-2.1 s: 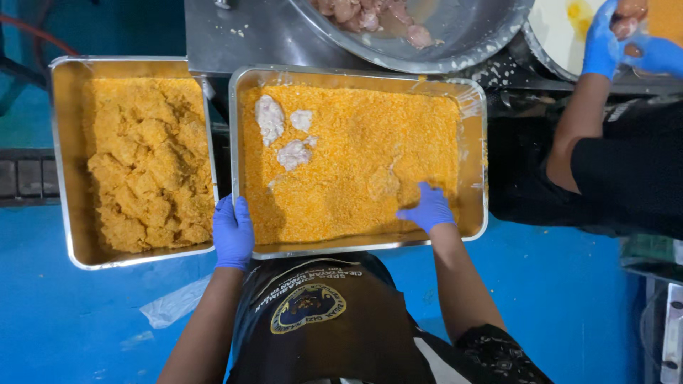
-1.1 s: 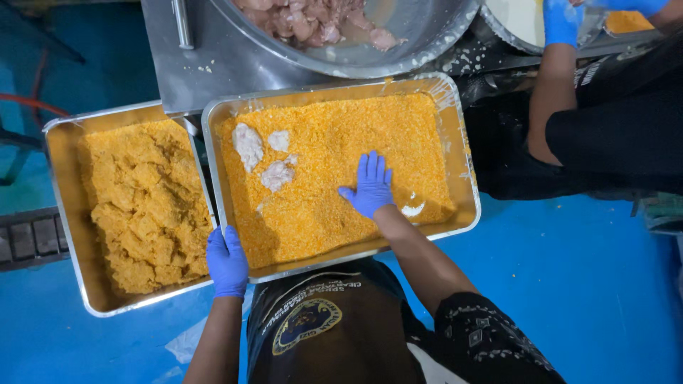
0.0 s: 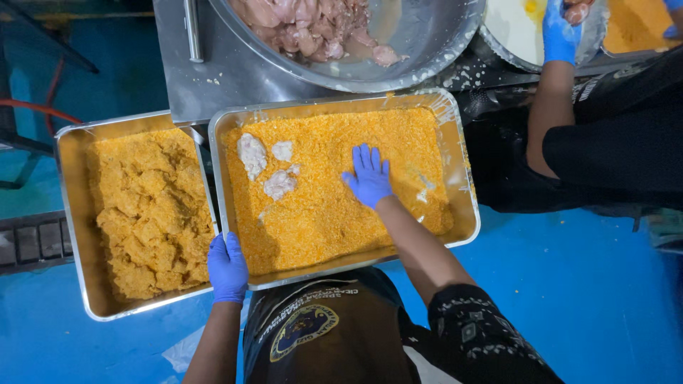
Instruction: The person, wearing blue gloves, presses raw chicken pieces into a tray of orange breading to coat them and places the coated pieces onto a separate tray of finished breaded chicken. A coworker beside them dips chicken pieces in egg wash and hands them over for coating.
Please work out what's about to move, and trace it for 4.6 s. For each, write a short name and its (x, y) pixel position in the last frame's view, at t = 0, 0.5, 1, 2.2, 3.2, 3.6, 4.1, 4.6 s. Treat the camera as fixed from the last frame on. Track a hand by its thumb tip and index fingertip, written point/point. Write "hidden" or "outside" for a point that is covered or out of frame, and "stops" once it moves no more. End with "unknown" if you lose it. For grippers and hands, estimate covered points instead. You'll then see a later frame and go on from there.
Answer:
crumb-coated chicken cutlet: hidden hidden (391, 146) hidden (402, 152) (268, 180) hidden hidden
left hand: (232, 235)/(234, 236) (235, 234)/(235, 229) (235, 235)/(235, 228) (239, 233)/(238, 228) (251, 228)/(247, 219) (262, 217)/(258, 209) (264, 214)/(262, 208) (255, 226)/(252, 219)
right hand: (343, 173)/(358, 144) (374, 181)/(377, 152) (402, 141)/(405, 131) (357, 156)/(376, 121) (411, 140)/(410, 133) (278, 166)/(269, 158) (228, 196)/(217, 185) (378, 142)/(391, 132)

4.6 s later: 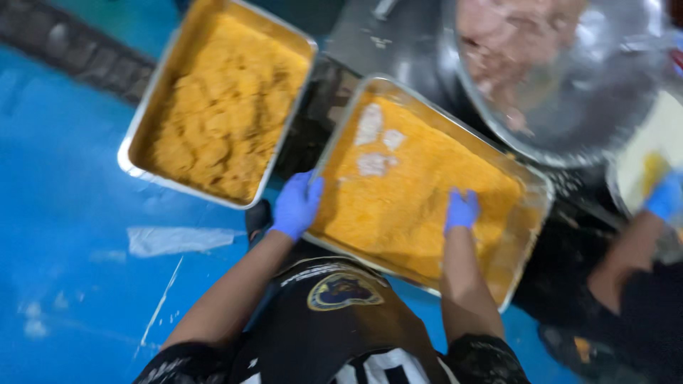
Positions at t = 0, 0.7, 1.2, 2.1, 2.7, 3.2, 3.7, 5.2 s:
left hand: (320, 181)/(317, 173) (311, 177)/(307, 172) stops
right hand: (453, 182)/(466, 181) (407, 178)/(404, 174) (394, 210)/(398, 192) (408, 214)/(442, 201) (421, 174)/(447, 161) (402, 166)/(435, 148) (423, 171)/(434, 168) (425, 168)/(426, 167)

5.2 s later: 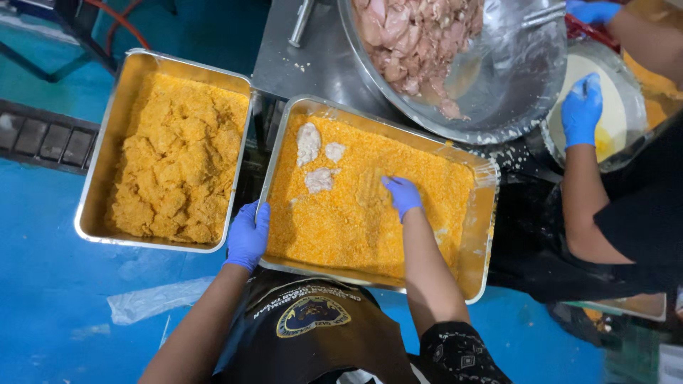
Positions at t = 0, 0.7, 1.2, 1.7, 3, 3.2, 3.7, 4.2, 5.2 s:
crumb-coated chicken cutlet: (371, 189) (407, 167) (209, 169) hidden hidden hidden hidden hidden hidden
crumb-coated chicken cutlet: hidden hidden hidden hidden hidden hidden (349, 206) (331, 189) (328, 210)
left hand: (266, 206)/(263, 202) (285, 202)/(280, 200) (297, 194)/(296, 199) (293, 196)/(287, 193) (270, 205)/(265, 203) stops
right hand: (380, 172)/(383, 171) (416, 168)/(424, 157) (223, 159)/(216, 148) (355, 165)/(355, 157) (328, 228)/(332, 216) (328, 218)/(327, 212) (365, 164)/(376, 160) (336, 186)/(334, 187) (328, 221)/(325, 209)

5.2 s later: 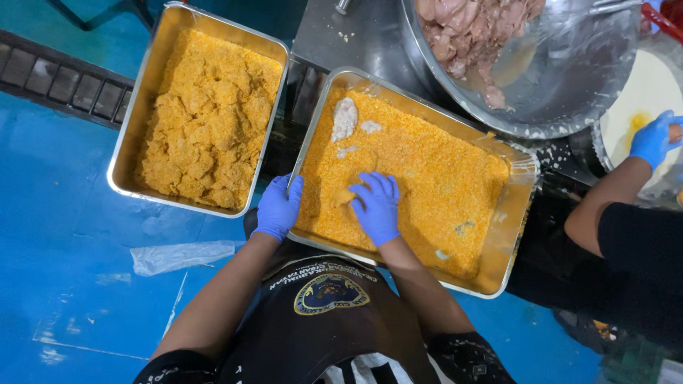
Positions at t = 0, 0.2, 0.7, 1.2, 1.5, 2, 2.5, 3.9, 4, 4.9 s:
crumb-coated chicken cutlet: (354, 190) (352, 191) (354, 184) (364, 180) (374, 199) (383, 205) hidden (391, 176) (392, 178) hidden
right hand: (353, 200)/(352, 188) (362, 206)/(356, 186) (356, 193)/(360, 184) (390, 210)/(391, 198) (389, 216)/(403, 196) (393, 205)/(394, 192) (345, 208)/(372, 179) (390, 187)/(397, 168) (388, 194)/(395, 171) (353, 206)/(371, 176)

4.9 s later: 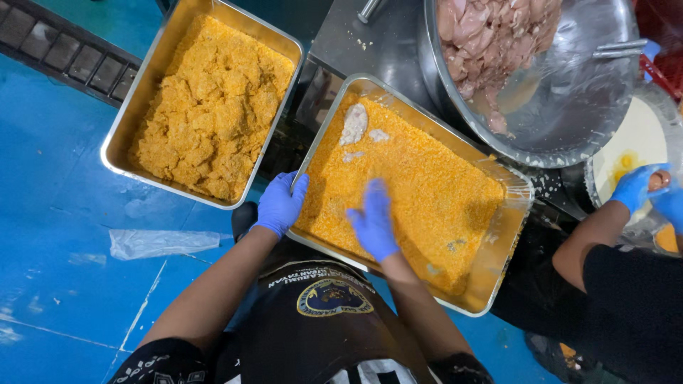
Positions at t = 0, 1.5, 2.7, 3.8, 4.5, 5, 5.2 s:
crumb-coated chicken cutlet: hidden (361, 201) (183, 131) hidden hidden hidden hidden
small battered chicken piece: (378, 135) (378, 135) hidden hidden (382, 143) (339, 197) hidden
left hand: (306, 179)/(298, 175) (304, 178)/(297, 173) (333, 177)/(326, 183) (304, 179)/(297, 177) stops
right hand: (349, 212)/(370, 184) (363, 206)/(367, 198) (188, 122)/(196, 99) (407, 129)/(389, 126) (383, 132)/(381, 125) (356, 233)/(370, 211) (366, 215)/(363, 196)

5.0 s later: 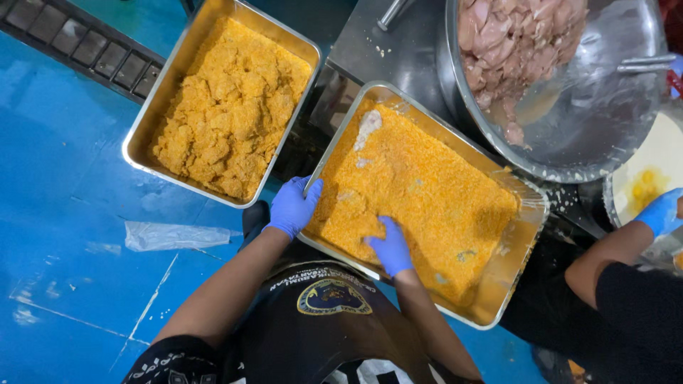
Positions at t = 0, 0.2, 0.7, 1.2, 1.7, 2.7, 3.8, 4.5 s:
right hand: (365, 238)/(380, 216) (376, 220)/(374, 202) (334, 236)/(342, 194) (361, 206)/(376, 191) (358, 214)/(364, 192) (351, 202)/(360, 190) (323, 223)/(327, 192) (364, 192)/(365, 180)

